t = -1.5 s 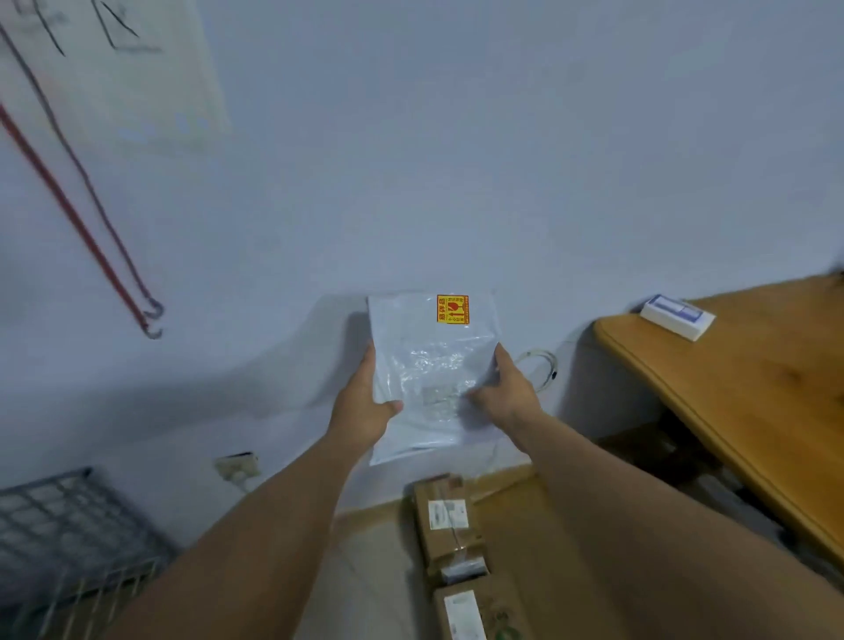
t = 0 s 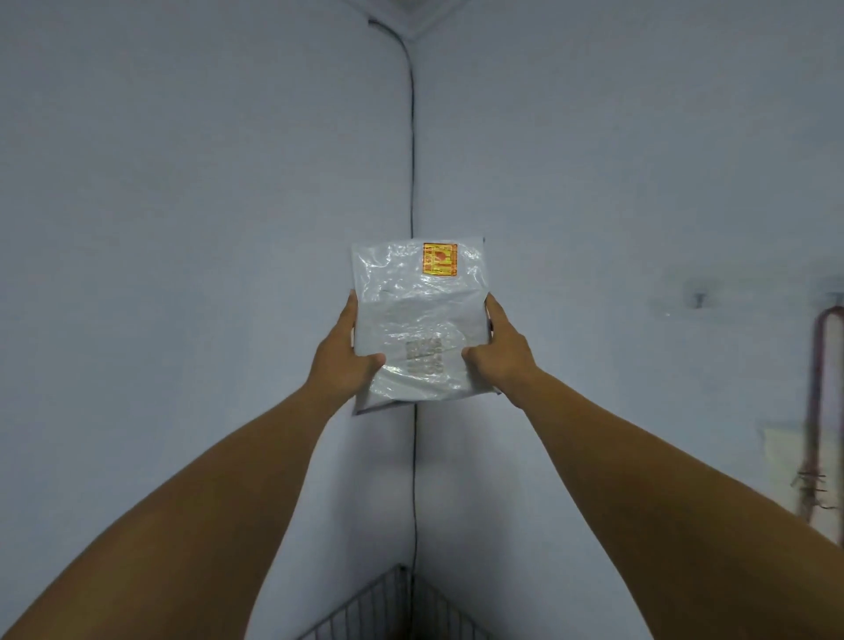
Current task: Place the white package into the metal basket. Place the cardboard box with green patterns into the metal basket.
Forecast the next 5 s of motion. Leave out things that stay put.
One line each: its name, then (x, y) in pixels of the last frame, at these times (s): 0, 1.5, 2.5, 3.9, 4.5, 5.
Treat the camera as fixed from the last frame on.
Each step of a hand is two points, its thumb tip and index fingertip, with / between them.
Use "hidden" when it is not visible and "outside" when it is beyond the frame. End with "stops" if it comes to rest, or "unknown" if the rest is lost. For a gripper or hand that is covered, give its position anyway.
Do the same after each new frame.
white plastic package with yellow sticker: (422, 323) outside outside hidden hidden hidden
left hand: (383, 359)/(351, 294) outside outside (615, 339)/(609, 314) outside outside
right hand: (469, 354)/(484, 290) outside outside (679, 341)/(717, 311) outside outside

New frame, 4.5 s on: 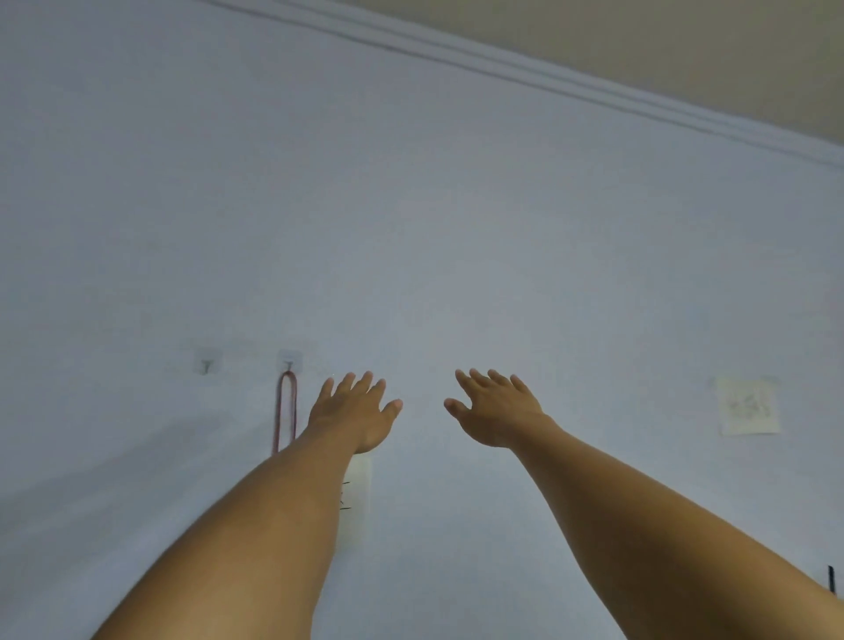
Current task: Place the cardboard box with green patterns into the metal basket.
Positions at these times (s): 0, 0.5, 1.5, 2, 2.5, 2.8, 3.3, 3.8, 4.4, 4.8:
cardboard box with green pattern: hidden hidden outside outside outside outside outside (516, 516) outside outside
left hand: (396, 397)/(381, 375) (446, 426)/(429, 407) outside outside outside outside outside (394, 499)/(373, 476) outside outside
right hand: (450, 396)/(461, 366) (490, 428)/(491, 405) outside outside outside outside outside (464, 507)/(468, 463) (18, 426)/(80, 366) outside

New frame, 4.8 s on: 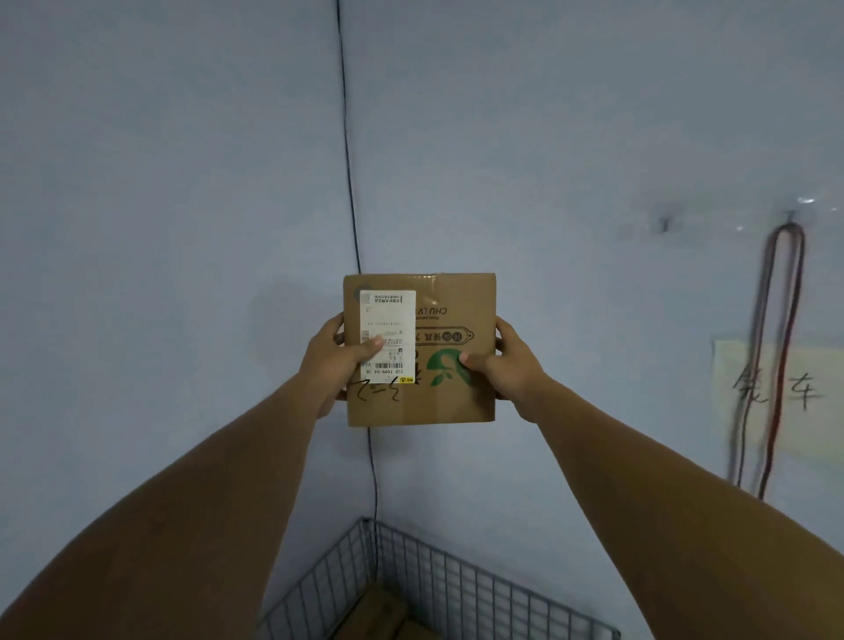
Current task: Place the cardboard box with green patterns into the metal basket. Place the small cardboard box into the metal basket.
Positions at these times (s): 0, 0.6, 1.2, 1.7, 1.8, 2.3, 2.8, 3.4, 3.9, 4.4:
cardboard box with green pattern: (421, 348) (391, 582) outside outside outside hidden hidden hidden hidden hidden
left hand: (382, 346)/(362, 318) (365, 583)/(368, 567) outside outside outside (455, 412)/(458, 395) (704, 277)/(681, 252) unknown
right hand: (463, 356)/(481, 318) (421, 610)/(437, 592) outside outside outside (495, 433)/(517, 407) (804, 302)/(843, 252) unknown

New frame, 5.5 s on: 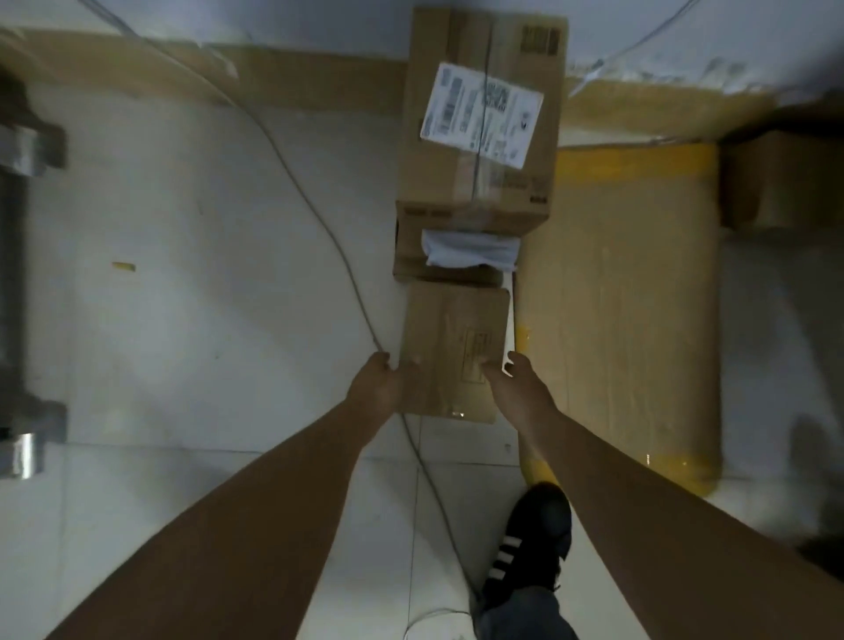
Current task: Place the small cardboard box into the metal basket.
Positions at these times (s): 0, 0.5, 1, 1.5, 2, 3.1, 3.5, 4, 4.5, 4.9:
small plain cardboard box: (454, 351) (444, 363) (249, 354) hidden hidden hidden hidden hidden outside outside
left hand: (426, 354)/(388, 357) (432, 363)/(409, 347) (190, 350)/(194, 308) unknown
right hand: (483, 356)/(509, 350) (463, 367)/(477, 356) (283, 362)/(353, 314) unknown

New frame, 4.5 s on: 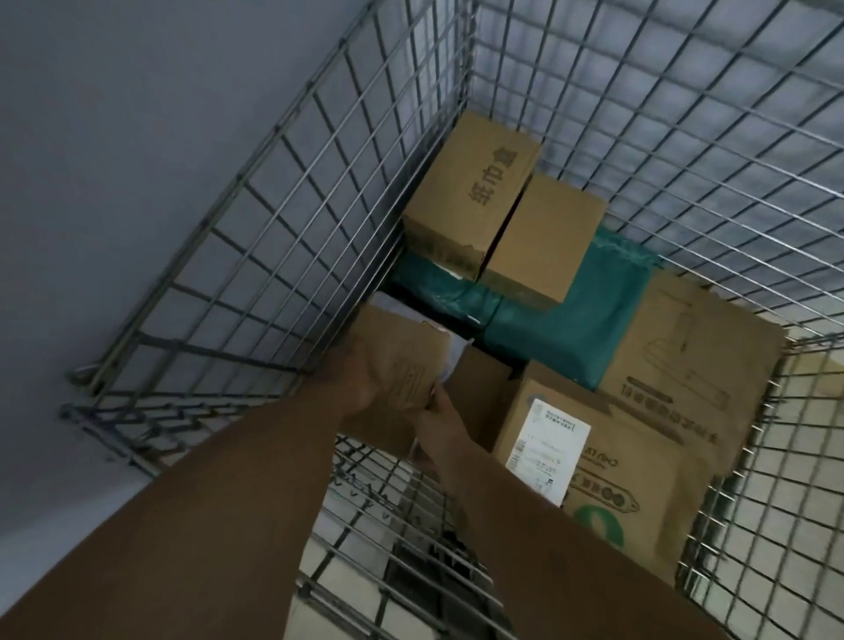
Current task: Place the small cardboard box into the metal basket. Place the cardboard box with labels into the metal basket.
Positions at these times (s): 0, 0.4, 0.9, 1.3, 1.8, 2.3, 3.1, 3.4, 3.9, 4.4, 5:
right hand: (405, 408)/(430, 376) (408, 413)/(405, 406) unknown

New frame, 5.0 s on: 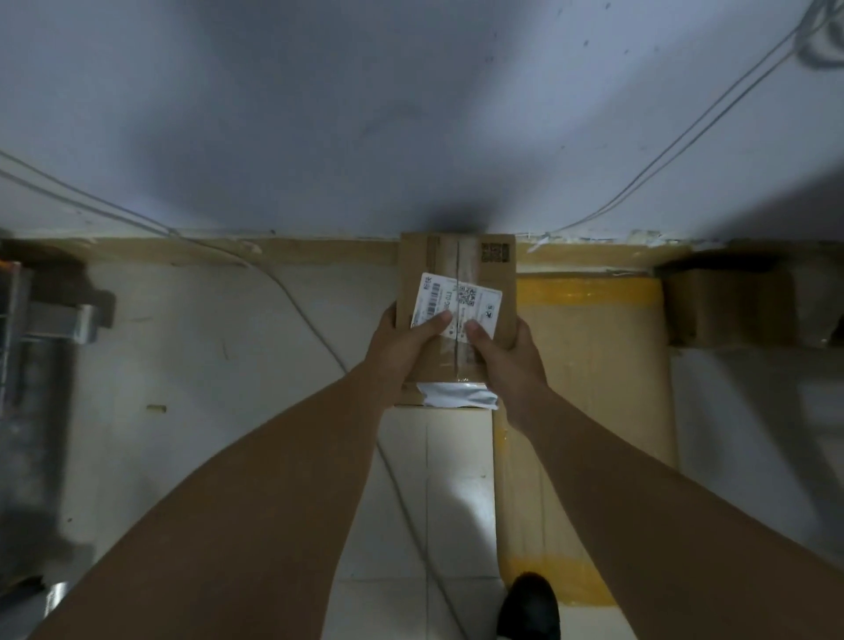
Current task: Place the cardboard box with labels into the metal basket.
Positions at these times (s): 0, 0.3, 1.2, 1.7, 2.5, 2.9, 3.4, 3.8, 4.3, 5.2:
taped cardboard box with white label: (456, 307) (463, 309) hidden hidden hidden hidden hidden outside outside hidden

